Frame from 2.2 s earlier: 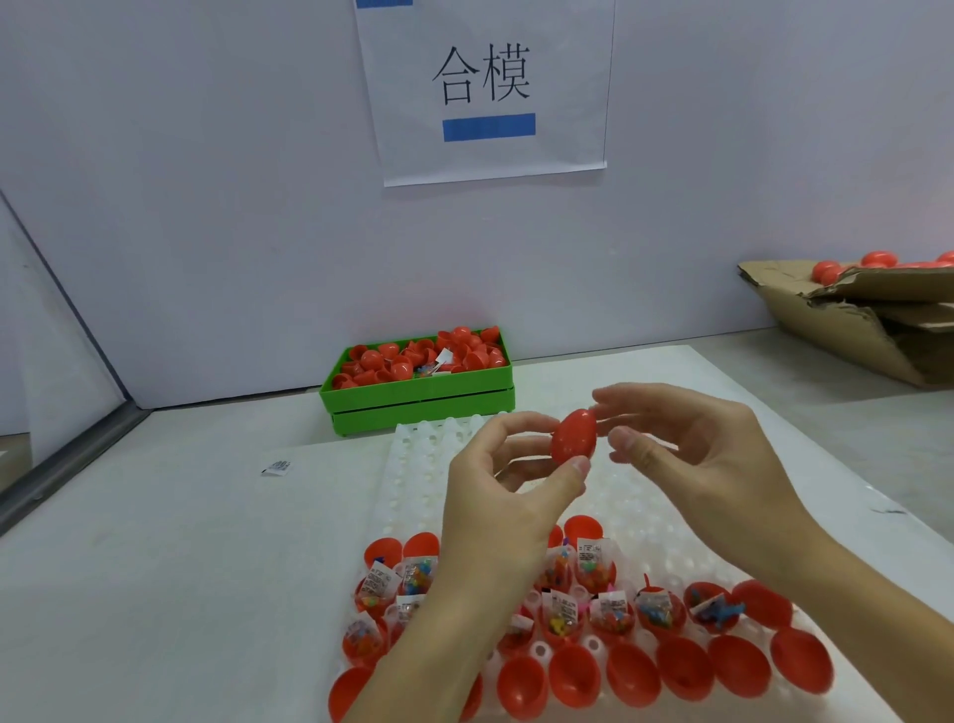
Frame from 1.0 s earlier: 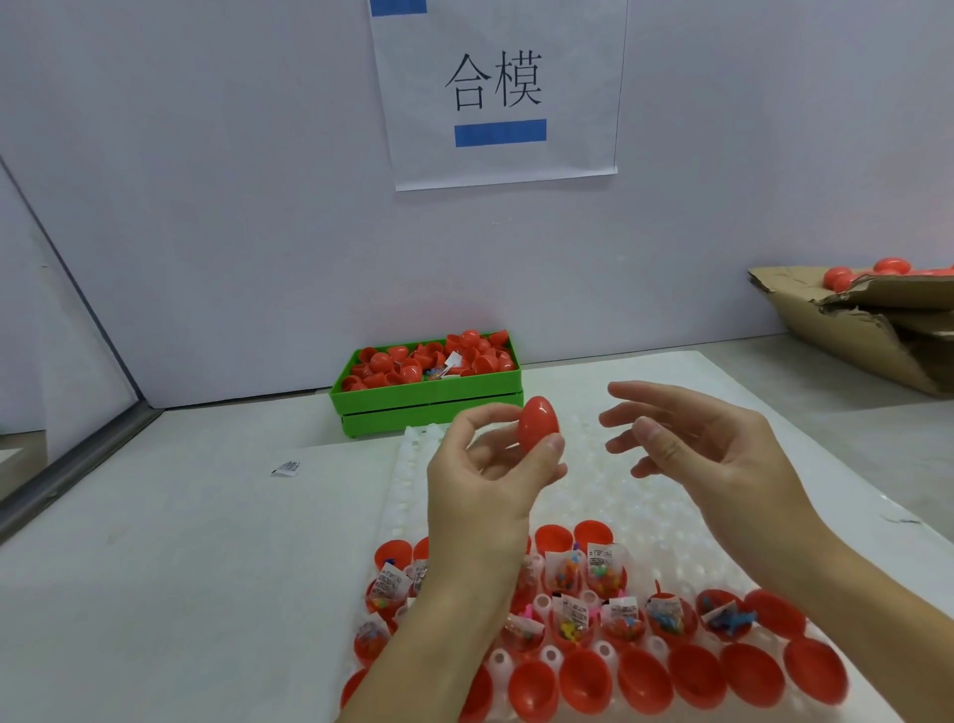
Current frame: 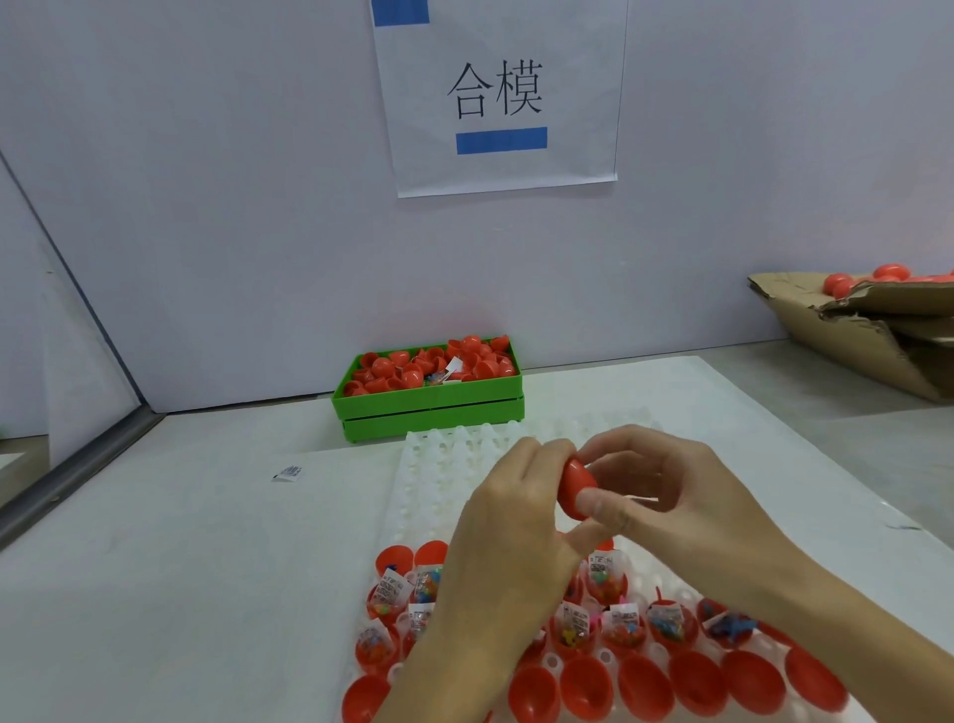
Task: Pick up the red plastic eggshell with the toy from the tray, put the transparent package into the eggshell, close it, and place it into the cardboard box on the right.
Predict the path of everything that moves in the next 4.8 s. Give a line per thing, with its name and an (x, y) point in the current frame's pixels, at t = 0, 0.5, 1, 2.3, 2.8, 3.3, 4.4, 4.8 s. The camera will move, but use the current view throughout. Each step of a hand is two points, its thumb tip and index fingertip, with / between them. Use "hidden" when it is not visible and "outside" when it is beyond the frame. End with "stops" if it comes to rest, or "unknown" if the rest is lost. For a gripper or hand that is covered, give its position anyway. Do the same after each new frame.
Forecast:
red plastic egg: (577, 487) (575, 479) (651, 409) hidden hidden hidden hidden hidden
red plastic egg with toy packet: (605, 571) (605, 571) (605, 571) (605, 571) (605, 571) (605, 571) (628, 515) (597, 501)
left hand: (626, 504)/(591, 452) (607, 496)/(583, 457) (608, 492)/(556, 409) (539, 463)/(551, 472) (410, 465)/(425, 471) (444, 484)/(458, 487) (615, 488)/(605, 447) (638, 520)/(612, 451)
right hand: (577, 497)/(573, 467) (576, 487)/(573, 457) (662, 403)/(643, 409) (692, 439)/(658, 447) (681, 448)/(652, 455) (581, 523)/(581, 524) (614, 474)/(637, 500) (605, 477)/(626, 503)

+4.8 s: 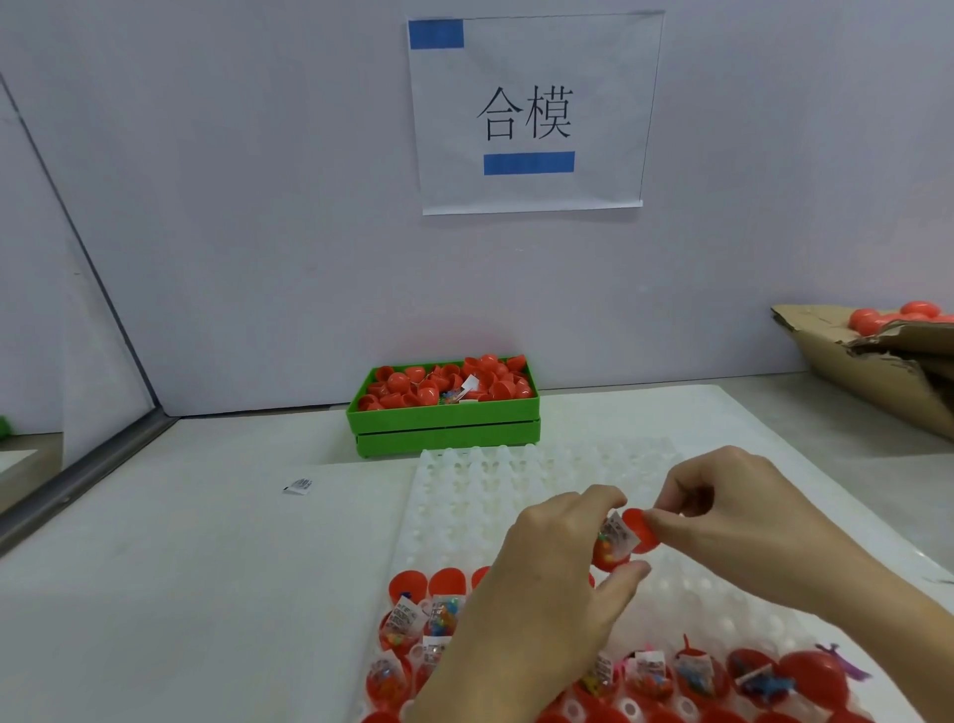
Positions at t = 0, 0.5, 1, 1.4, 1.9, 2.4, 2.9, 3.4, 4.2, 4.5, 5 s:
red plastic egg with toy packet: (623, 538) (603, 503) (586, 489) (618, 514) (621, 520) (628, 522) (629, 521) (616, 506) (623, 506) stops
left hand: (667, 561)/(640, 486) (633, 526)/(595, 483) (615, 507)/(583, 480) (638, 535)/(628, 483) (648, 532)/(620, 488) (652, 534)/(619, 466) (650, 535)/(620, 504) (633, 536)/(602, 514) (626, 522)/(632, 509) (631, 524)/(634, 504) (644, 524)/(613, 481)
right hand: (629, 512)/(652, 542) (623, 474)/(620, 475) (626, 492)/(614, 460) (625, 501)/(603, 491) (615, 495)/(607, 474) (630, 511)/(600, 495) (642, 500)/(610, 484) (646, 493)/(625, 479) (655, 503)/(628, 474) (650, 510)/(626, 479) (654, 503)/(628, 472)

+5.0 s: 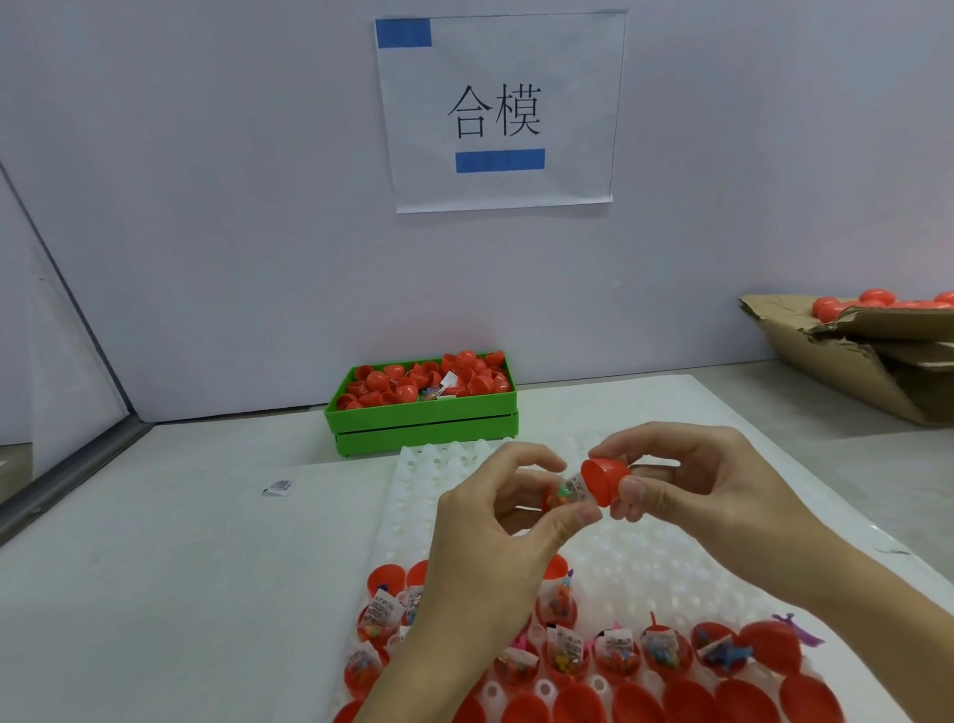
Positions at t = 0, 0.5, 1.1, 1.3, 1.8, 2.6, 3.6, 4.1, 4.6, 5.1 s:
red plastic egg with toy packet: (589, 486) (590, 480) (582, 484) (587, 477) (589, 479) (592, 469) (587, 474) (581, 493) (574, 499) (576, 489)
left hand: (606, 506)/(578, 467) (595, 496)/(596, 451) (593, 501)/(590, 489) (598, 507)/(599, 476) (585, 496)/(597, 457) (577, 486)/(586, 437) (596, 505)/(582, 448) (575, 507)/(581, 477) (559, 503)/(574, 465) (585, 512)/(576, 482)
right hand: (616, 486)/(592, 458) (618, 489)/(596, 449) (597, 501)/(580, 458) (607, 490)/(590, 444) (608, 490)/(591, 446) (600, 491)/(587, 440) (600, 499)/(591, 451) (590, 500)/(584, 481) (593, 501)/(574, 486) (556, 505)/(547, 466)

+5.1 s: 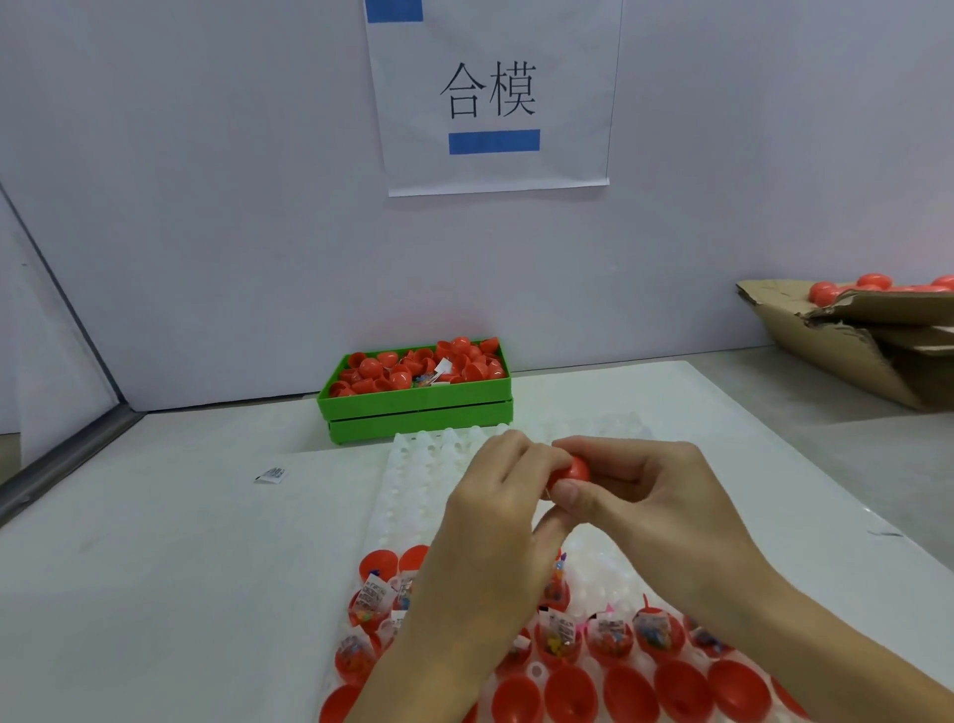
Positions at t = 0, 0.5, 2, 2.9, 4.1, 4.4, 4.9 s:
red plastic egg with toy packet: (569, 473) (566, 462) (571, 462) (541, 450) (538, 452) (511, 440) (570, 467)
left hand: (578, 496)/(569, 465) (577, 468)/(589, 434) (568, 481)/(579, 427) (576, 470)/(545, 442) (575, 473)/(549, 409) (536, 445)/(513, 404) (591, 480)/(564, 449)
right hand: (549, 489)/(539, 450) (572, 471)/(545, 439) (579, 463)/(570, 427) (589, 446)/(559, 446) (600, 440)/(565, 446) (590, 451)/(572, 435) (557, 493)/(551, 449)

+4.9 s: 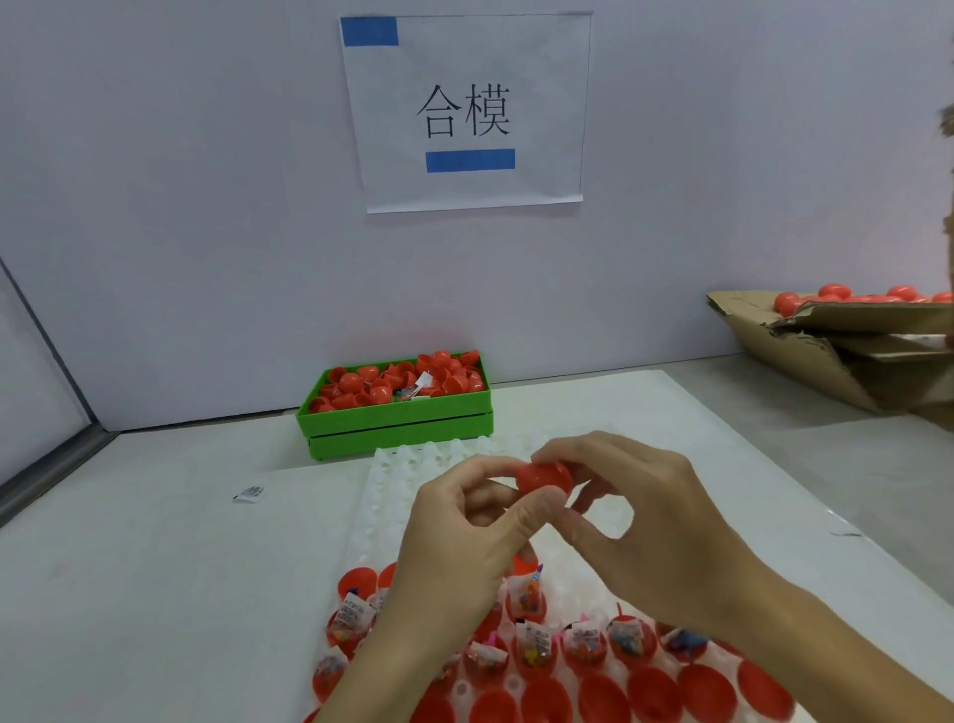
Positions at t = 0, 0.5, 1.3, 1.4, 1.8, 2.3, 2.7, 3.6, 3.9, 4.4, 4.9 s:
red plastic egg with toy packet: (544, 480) (660, 335) hidden hidden hidden hidden hidden hidden hidden hidden hidden
red plastic egg with toy packet and purple toy: (525, 587) (525, 587) (525, 587) (525, 587) (525, 587) (525, 587) (525, 587) (528, 575) (548, 515) (522, 492) (532, 498)
left hand: (562, 494)/(538, 462) (575, 479)/(570, 445) (544, 494)/(565, 495) (534, 497)/(558, 500) (506, 486)/(532, 490) (443, 502)/(456, 506) (495, 509)/(507, 496) (493, 500)/(505, 485) (498, 505)/(514, 482) (536, 512)/(534, 500) (548, 520)/(544, 467)
right hand: (532, 506)/(526, 463) (670, 315)/(655, 341) (691, 400)/(650, 394) (674, 424)/(631, 425) (650, 435)/(614, 447) (597, 486)/(567, 497) (582, 539)/(507, 558) (560, 544)/(509, 552) (599, 497)/(540, 498) (564, 491)/(522, 472) (542, 492)/(535, 493)

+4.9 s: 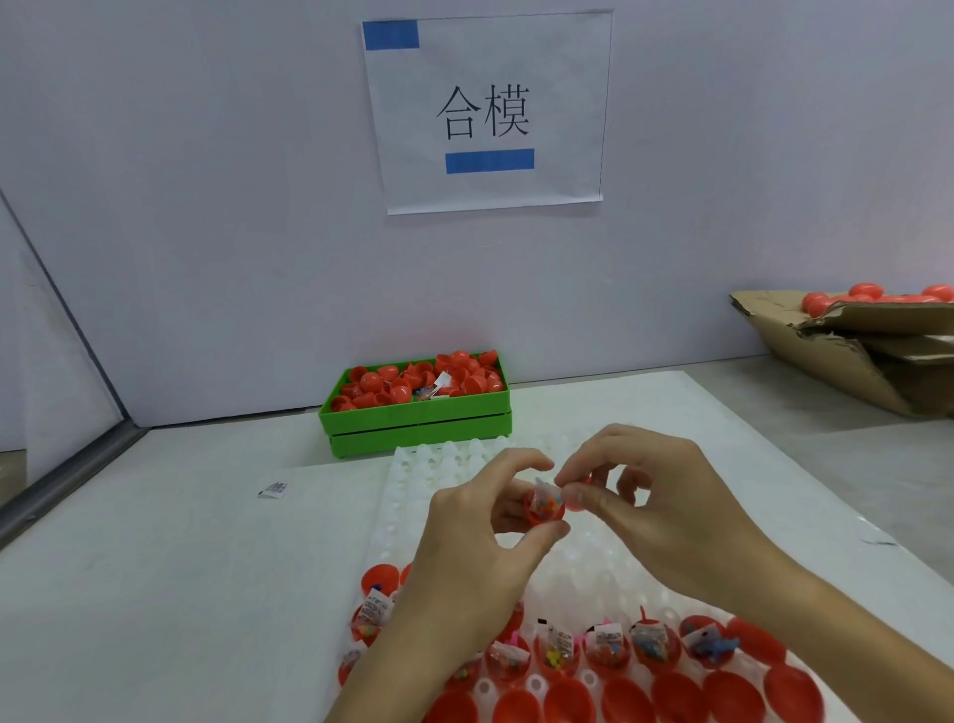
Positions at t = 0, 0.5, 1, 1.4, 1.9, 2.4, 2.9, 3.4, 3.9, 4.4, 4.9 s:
red plastic egg with toy packet and purple toy: (553, 499) (562, 496) (565, 501) (567, 503) (565, 505) (566, 508) (573, 514) (573, 517) (578, 496) (566, 486) (555, 502)
left hand: (569, 521)/(565, 468) (577, 522)/(557, 480) (578, 525)/(563, 472) (579, 525)/(563, 492) (577, 525)/(556, 475) (577, 527)/(558, 485) (583, 534)/(566, 479) (586, 539)/(571, 494) (577, 519)/(569, 494) (558, 518)/(552, 499) (557, 524)/(555, 489)
right hand: (563, 494)/(556, 494) (570, 479)/(564, 486) (562, 490)/(554, 483) (560, 494)/(558, 493) (573, 489)/(553, 486) (565, 510)/(544, 494) (566, 506)/(542, 489) (569, 506)/(555, 510) (585, 459)/(568, 421) (592, 473)/(572, 472) (567, 503)/(557, 480)

